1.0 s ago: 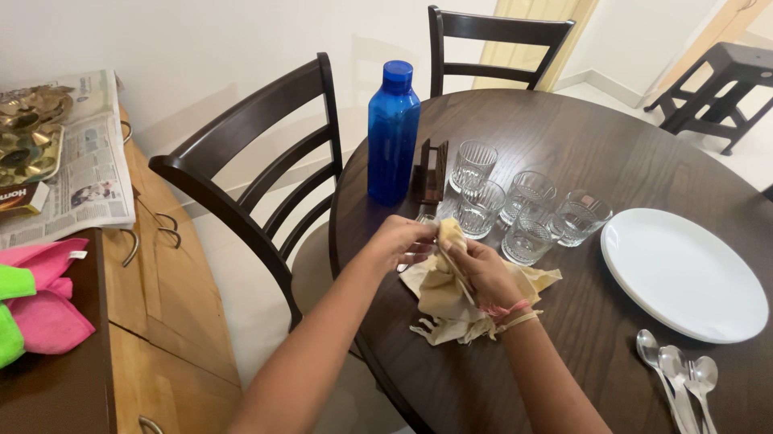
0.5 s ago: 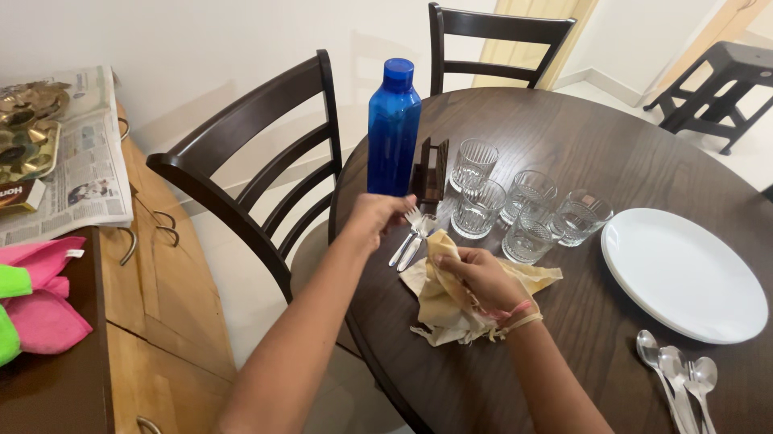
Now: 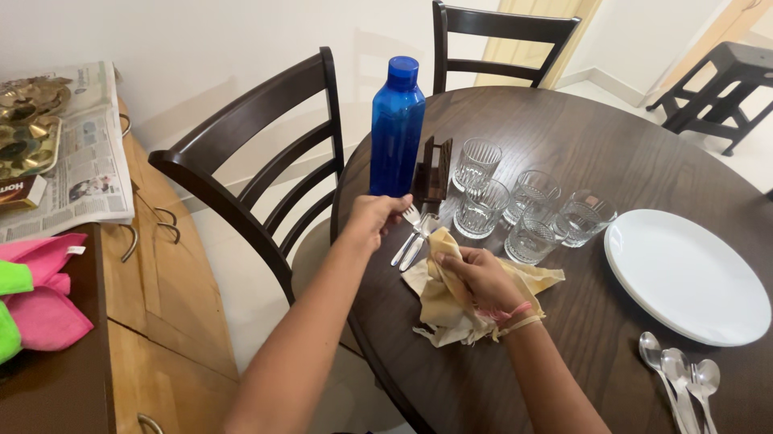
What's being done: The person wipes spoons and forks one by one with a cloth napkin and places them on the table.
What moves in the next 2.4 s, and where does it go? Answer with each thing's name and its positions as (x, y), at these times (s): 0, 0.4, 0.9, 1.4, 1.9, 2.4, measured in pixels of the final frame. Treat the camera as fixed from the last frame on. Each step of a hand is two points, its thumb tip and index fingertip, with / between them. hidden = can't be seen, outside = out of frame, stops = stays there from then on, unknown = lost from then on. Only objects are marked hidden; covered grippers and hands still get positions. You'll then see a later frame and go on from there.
beige cloth napkin: (459, 297) (461, 296) (458, 291) (462, 283) (466, 284) (478, 296)
steel fork: (423, 231) (431, 230) (443, 247) (438, 233) (457, 221) (671, 293)
left hand: (411, 200)/(403, 208) (398, 193)/(393, 200) (424, 257)/(422, 261) (401, 242)/(400, 247) (438, 214)/(440, 224) (545, 249)/(549, 253)
right hand: (441, 256)/(432, 263) (462, 248)/(450, 253) (465, 234)/(452, 237) (488, 235)/(479, 239) (476, 224)/(471, 212) (663, 316)/(675, 310)

